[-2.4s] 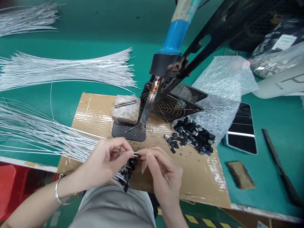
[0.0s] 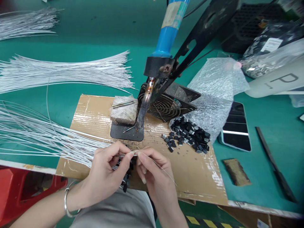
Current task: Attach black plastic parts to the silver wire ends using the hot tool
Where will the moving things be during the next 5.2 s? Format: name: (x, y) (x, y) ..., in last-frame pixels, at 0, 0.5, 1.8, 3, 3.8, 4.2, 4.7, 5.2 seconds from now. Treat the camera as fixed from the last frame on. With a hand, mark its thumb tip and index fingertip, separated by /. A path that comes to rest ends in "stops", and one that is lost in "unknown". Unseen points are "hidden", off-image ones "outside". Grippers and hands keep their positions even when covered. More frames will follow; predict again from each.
thin silver solder wire: (163, 170) (163, 169) (162, 173) (170, 172) (163, 172) (163, 172) (176, 167) (185, 163)
left hand: (130, 153)/(130, 162) (129, 154)/(131, 164) (130, 150)/(129, 160) (131, 156)/(133, 165) (129, 154)/(130, 162) (130, 154)/(131, 163) (130, 150)/(131, 159) (131, 150)/(134, 154)
right hand: (140, 153)/(137, 163) (140, 152)/(141, 167) (136, 153)/(135, 153) (140, 157)/(138, 163) (140, 156)/(137, 159) (140, 155)/(137, 160) (162, 151)/(141, 154) (173, 146)/(173, 146)

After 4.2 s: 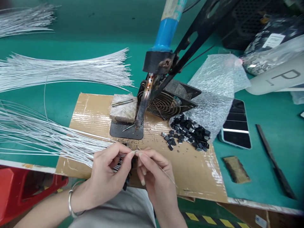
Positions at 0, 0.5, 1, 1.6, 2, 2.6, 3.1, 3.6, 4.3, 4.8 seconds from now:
thin silver solder wire: (162, 170) (175, 165) (185, 161) (176, 169) (165, 166) (162, 165) (158, 163) (157, 162) (158, 164) (154, 152)
small black plastic part: hidden hidden (170, 144) (153, 152) (142, 151) (137, 150) (135, 150) (135, 149) (136, 149) (138, 145)
small metal connector: (136, 153) (134, 148) (135, 149) (134, 147) (132, 149) (134, 149) (133, 147) (133, 148) (134, 148) (134, 144)
left hand: (129, 153)/(130, 161) (129, 148)/(130, 157) (131, 148)/(133, 153) (130, 147)/(132, 151) (129, 147)/(129, 152) (133, 149)/(132, 153) (132, 149)/(131, 153) (133, 148)/(131, 154) (133, 148)/(131, 154) (133, 144)/(131, 148)
right hand: (140, 153)/(137, 158) (162, 150)/(141, 152) (173, 144)/(172, 144) (156, 150)/(155, 151) (142, 151)/(143, 152) (138, 147)/(138, 149) (138, 147)/(137, 150) (139, 147)/(137, 150) (138, 147)/(136, 150) (159, 147)/(151, 145)

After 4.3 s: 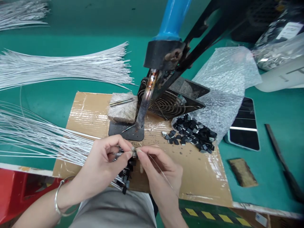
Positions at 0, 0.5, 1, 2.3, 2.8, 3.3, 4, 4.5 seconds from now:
thin silver solder wire: (160, 170) (155, 156) (160, 169) (163, 165) (165, 165) stops
small black plastic part: (135, 153) (137, 148) (136, 139) (137, 135) stops
small metal connector: (133, 151) (134, 147) (133, 138) (133, 136) stops
left hand: (133, 151)/(131, 158) (132, 147)/(131, 152) (129, 138)/(130, 143) (131, 134)/(130, 139) stops
right hand: (138, 150)/(136, 154) (160, 150)/(152, 148) (146, 150)/(148, 159) (146, 143)/(148, 155) (147, 143)/(149, 155) stops

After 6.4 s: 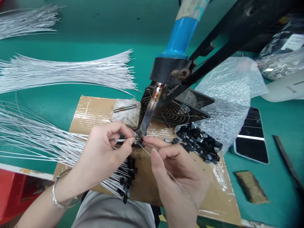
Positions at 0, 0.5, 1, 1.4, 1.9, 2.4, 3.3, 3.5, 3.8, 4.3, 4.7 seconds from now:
right hand: (151, 150)/(154, 164) (151, 150)/(154, 163) (151, 149)/(154, 163) (150, 149)/(152, 162) (151, 150)/(152, 163) (149, 149)/(152, 163) (150, 148)/(152, 162) (149, 148)/(151, 161) (149, 149)/(151, 163) (148, 149)/(150, 162) (148, 148)/(149, 159)

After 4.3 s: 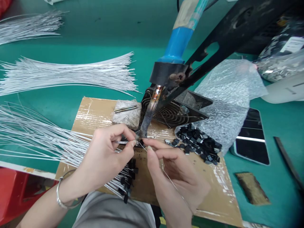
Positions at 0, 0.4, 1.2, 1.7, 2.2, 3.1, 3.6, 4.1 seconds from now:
thin silver solder wire: (166, 174) (166, 175) (166, 176) (166, 176) (166, 177) (165, 177) (216, 166) (225, 167)
small black plastic part: (141, 142) (140, 143) (140, 143) (140, 143) (140, 144) (140, 144) (133, 148) hidden
small metal connector: (137, 143) (137, 143) (137, 143) (137, 144) (137, 144) (136, 144) (129, 148) hidden
left hand: (134, 142)/(135, 146) (133, 142)/(134, 145) (133, 143)/(135, 146) (133, 144)/(135, 147) (133, 143)/(135, 146) (134, 143)/(134, 147) (125, 146)/(125, 149) (94, 103)/(100, 99)
right hand: (149, 149)/(150, 161) (148, 148)/(149, 159) (147, 149)/(148, 158) (147, 148)/(147, 156) (147, 149)/(146, 156) (146, 149)/(145, 157) (228, 155)/(199, 150) (245, 165)/(209, 158)

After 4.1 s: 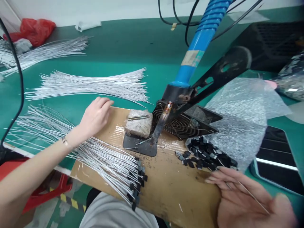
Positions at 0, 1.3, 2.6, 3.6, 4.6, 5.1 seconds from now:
thin silver solder wire: (245, 188) (203, 225) (207, 217) (192, 209) (164, 185) (171, 184)
pair of silver-white wires: hidden (129, 155) (109, 176) (103, 147) (104, 142) (105, 142)
left hand: (110, 110)/(116, 107) (98, 134)/(108, 137) unknown
right hand: (267, 188)/(225, 176) (167, 200)/(166, 207) (170, 197)/(175, 210) (161, 187)/(164, 204) (150, 172)/(149, 186) (157, 171)/(148, 170)

